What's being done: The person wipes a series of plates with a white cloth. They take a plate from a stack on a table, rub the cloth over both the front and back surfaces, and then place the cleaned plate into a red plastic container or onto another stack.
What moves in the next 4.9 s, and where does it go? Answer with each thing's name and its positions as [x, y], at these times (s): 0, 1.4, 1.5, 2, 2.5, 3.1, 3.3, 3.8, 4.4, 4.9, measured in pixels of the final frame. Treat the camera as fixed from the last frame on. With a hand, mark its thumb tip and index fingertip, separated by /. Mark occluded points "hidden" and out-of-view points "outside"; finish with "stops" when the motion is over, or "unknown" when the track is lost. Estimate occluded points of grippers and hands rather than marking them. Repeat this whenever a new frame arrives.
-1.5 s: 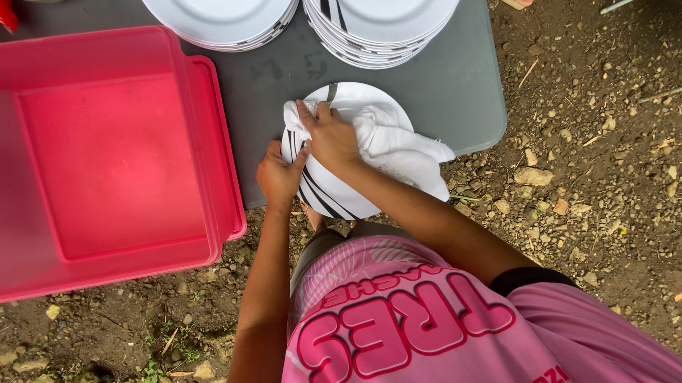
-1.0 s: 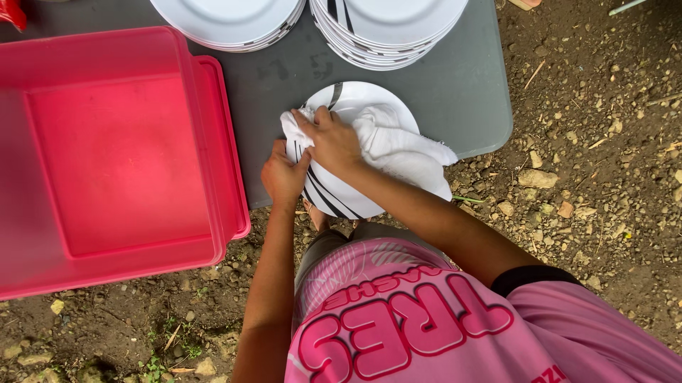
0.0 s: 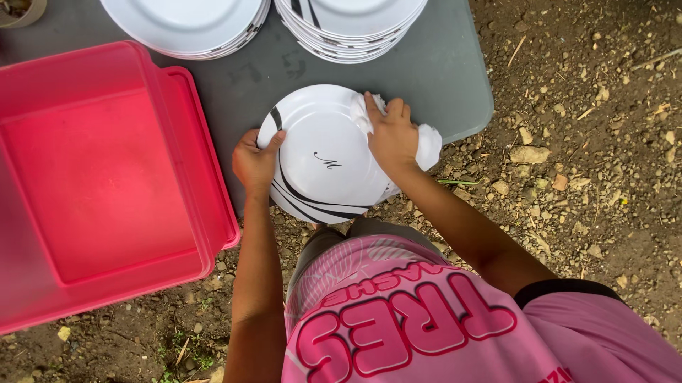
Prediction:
white cloth: [410, 136] [468, 188] [479, 179] [531, 164] [354, 116] [403, 158] [403, 113] [362, 162] [334, 128] [407, 174]
white plate with black stripes: [328, 154] [336, 128] [336, 128] [329, 133] [315, 133] stops
left hand: [284, 133]/[270, 137] [470, 175]/[457, 165] [466, 163]/[456, 154] [274, 125]/[247, 119] [249, 118]/[248, 123] [251, 118]/[248, 115] [252, 120]/[250, 117] [249, 119]/[249, 118] stops
right hand: [369, 136]/[365, 97] [509, 188]/[463, 163] [493, 232]/[471, 197] [517, 201]/[506, 169] [304, 139]/[321, 109] [379, 179]/[366, 169] [364, 125]/[355, 117] [353, 197]/[337, 191] [299, 153]/[298, 133] [366, 170]/[361, 152]

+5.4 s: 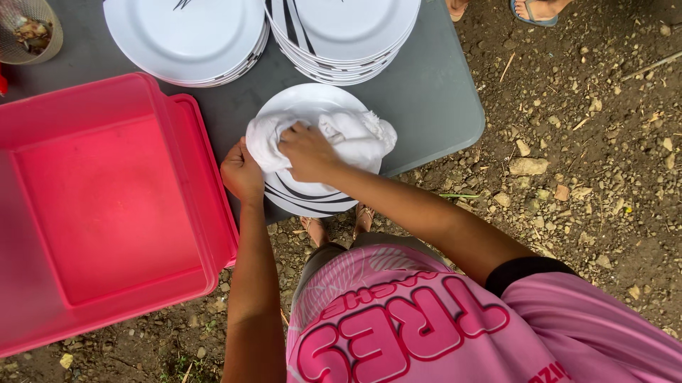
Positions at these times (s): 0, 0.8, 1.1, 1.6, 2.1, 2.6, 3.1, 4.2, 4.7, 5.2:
white cloth: [330, 136] [361, 173] [412, 58] [390, 66] [376, 69] [383, 87] [512, 30] [515, 70] [414, 129] [407, 72]
white plate with black stripes: [318, 150] [324, 158] [340, 160] [345, 132] [344, 131] [356, 149] [441, 145] [461, 141] [308, 103] [338, 108]
left hand: [246, 138]/[250, 143] [261, 153]/[271, 148] [296, 147]/[283, 162] [318, 134]/[304, 155] [310, 145]/[297, 167] [346, 171]/[317, 182] [403, 211]/[380, 208] [406, 202]/[374, 218] [256, 149]/[279, 167] [248, 157]/[278, 180]
right hand: [293, 170]/[290, 151] [358, 210]/[352, 186] [379, 106]/[402, 66] [377, 75]/[403, 50] [384, 80]/[397, 60] [376, 109]/[391, 79] [456, 48]/[455, 28] [447, 73]/[434, 73] [409, 116]/[407, 113] [381, 81]/[400, 66]

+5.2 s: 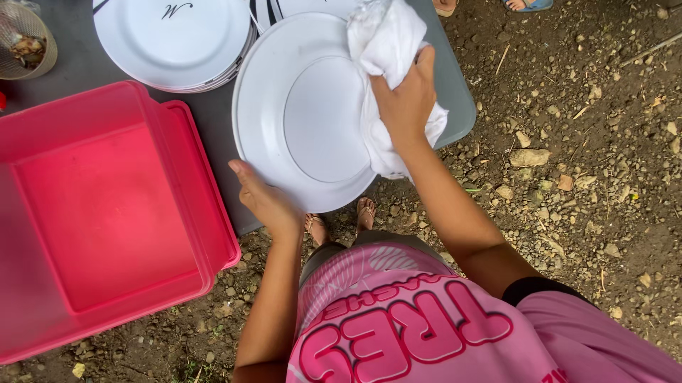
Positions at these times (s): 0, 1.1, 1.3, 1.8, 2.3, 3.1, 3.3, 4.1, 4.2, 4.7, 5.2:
white cloth: [389, 69] [363, 91] [350, 106] [380, 65] [338, 202] [452, 158] [470, 165] [480, 169] [480, 170] [516, 152] [382, 154]
white plate with black stripes: [314, 113] [342, 151] [341, 160] [307, 127] [261, 102] [188, 22] [163, 33] stops
white plate with black stripes: [320, 4] [320, 4] [320, 4] [320, 4] [320, 4] [320, 4] [320, 4] [329, 3] [324, 6] [293, 82] [318, 167]
left hand: [233, 165]/[266, 186] [269, 168]/[295, 196] [276, 165]/[296, 198] [220, 171]/[255, 171] [202, 177]/[207, 164] [219, 59]/[224, 32] [214, 77]/[216, 50] [300, 45]/[244, 31] [292, 47]/[244, 33] [234, 112]/[214, 95] [260, 166]/[260, 167]
right hand: [363, 80]/[381, 63] [341, 104]/[360, 85] [332, 130]/[353, 109] [359, 74]/[378, 56] [345, 213]/[347, 197] [437, 156]/[452, 139] [455, 163]/[471, 149] [466, 164]/[481, 154] [468, 164]/[483, 155] [521, 146]/[536, 135] [375, 151]/[375, 134]

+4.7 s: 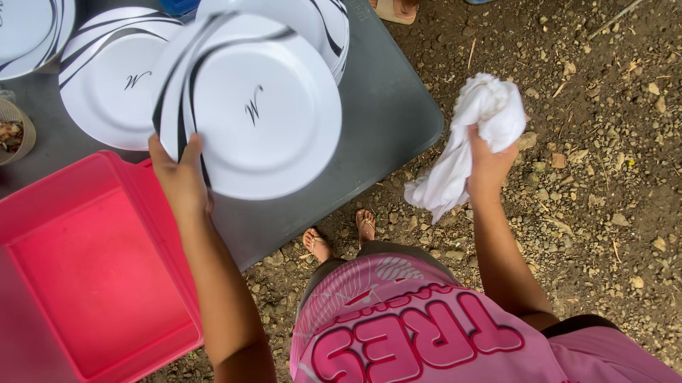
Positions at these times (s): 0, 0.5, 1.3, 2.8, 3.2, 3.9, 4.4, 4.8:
white cloth: [474, 133] [348, 158] [294, 181] [340, 146] [326, 193] [308, 177] [397, 167] [258, 168]
white plate with black stripes: [248, 105] [293, 180] [293, 178] [292, 177] [292, 177] [290, 175] [299, 186] [313, 178]
left hand: [197, 143]/[177, 131] [237, 189]/[239, 190] [218, 192]/[240, 204] [233, 184]/[230, 179] [231, 183]/[228, 179] [229, 183]/[229, 178] [253, 202]/[236, 212] [266, 187]/[250, 176]
right hand: [477, 126]/[491, 113] [339, 156]/[339, 140] [269, 198]/[264, 183] [316, 162]/[310, 150] [312, 222]/[301, 210] [293, 203]/[283, 195] [387, 171]/[390, 152] [259, 172]/[260, 153]

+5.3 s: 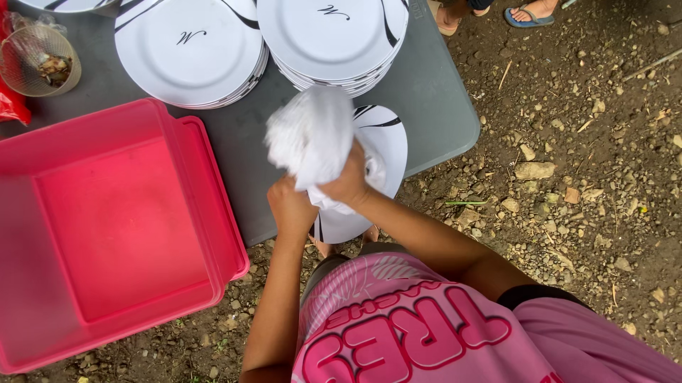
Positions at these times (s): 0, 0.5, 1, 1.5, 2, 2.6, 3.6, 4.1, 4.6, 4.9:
white cloth: [317, 140] [407, 104] [385, 88] [324, 126] [316, 143] [413, 130] [425, 142] [354, 142] [382, 147] [334, 188]
white plate with black stripes: [357, 173] [360, 182] [362, 177] [371, 160] [372, 170] [340, 139] [324, 165] stops
left hand: [321, 174]/[312, 161] [335, 184]/[328, 179] [338, 178]/[330, 165] [332, 183]/[325, 169] [335, 178]/[326, 167] [306, 168]/[298, 175] [266, 168]/[278, 166] [263, 157]/[269, 165] stops
right hand: [318, 143]/[326, 122] [377, 113]/[393, 94] [338, 125]/[350, 98] [322, 155]/[331, 126] [327, 151]/[340, 120] [387, 119]/[413, 94] [425, 113]/[412, 109] [336, 160]/[347, 143] [368, 163]/[372, 149] [328, 208]/[322, 193]

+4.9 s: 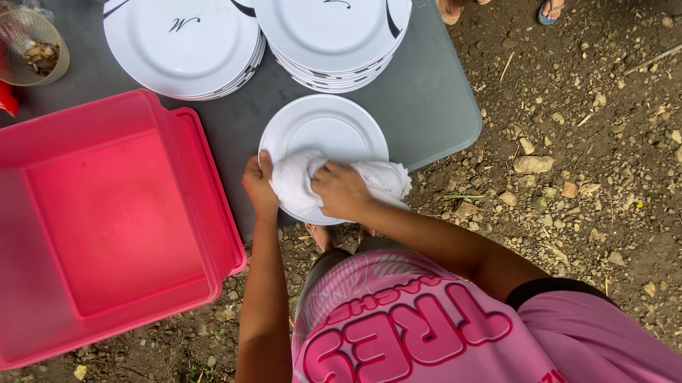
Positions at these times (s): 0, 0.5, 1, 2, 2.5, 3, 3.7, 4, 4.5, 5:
white cloth: [336, 183] [381, 148] [377, 123] [317, 161] [328, 166] [407, 178] [352, 148] [385, 123] [410, 108] [362, 196]
white plate with black stripes: [323, 159] [323, 158] [323, 151] [330, 146] [336, 135] [312, 116] [355, 177] [346, 165] [339, 154] [316, 103]
left hand: [263, 151]/[272, 165] [262, 152]/[274, 166] [247, 159]/[266, 180] [234, 169]/[272, 145] [248, 158]/[295, 146] [224, 151]/[251, 146] [299, 166]/[299, 189] [278, 161]/[289, 190] [263, 163]/[274, 192] [240, 149]/[267, 158]
right hand: [330, 203]/[324, 188] [367, 164]/[378, 146] [368, 142]/[377, 119] [326, 182]/[326, 165] [331, 198]/[333, 181] [395, 193]/[401, 174] [357, 171]/[363, 153] [373, 149]/[381, 134] [399, 127]/[407, 107] [350, 214]/[366, 198]

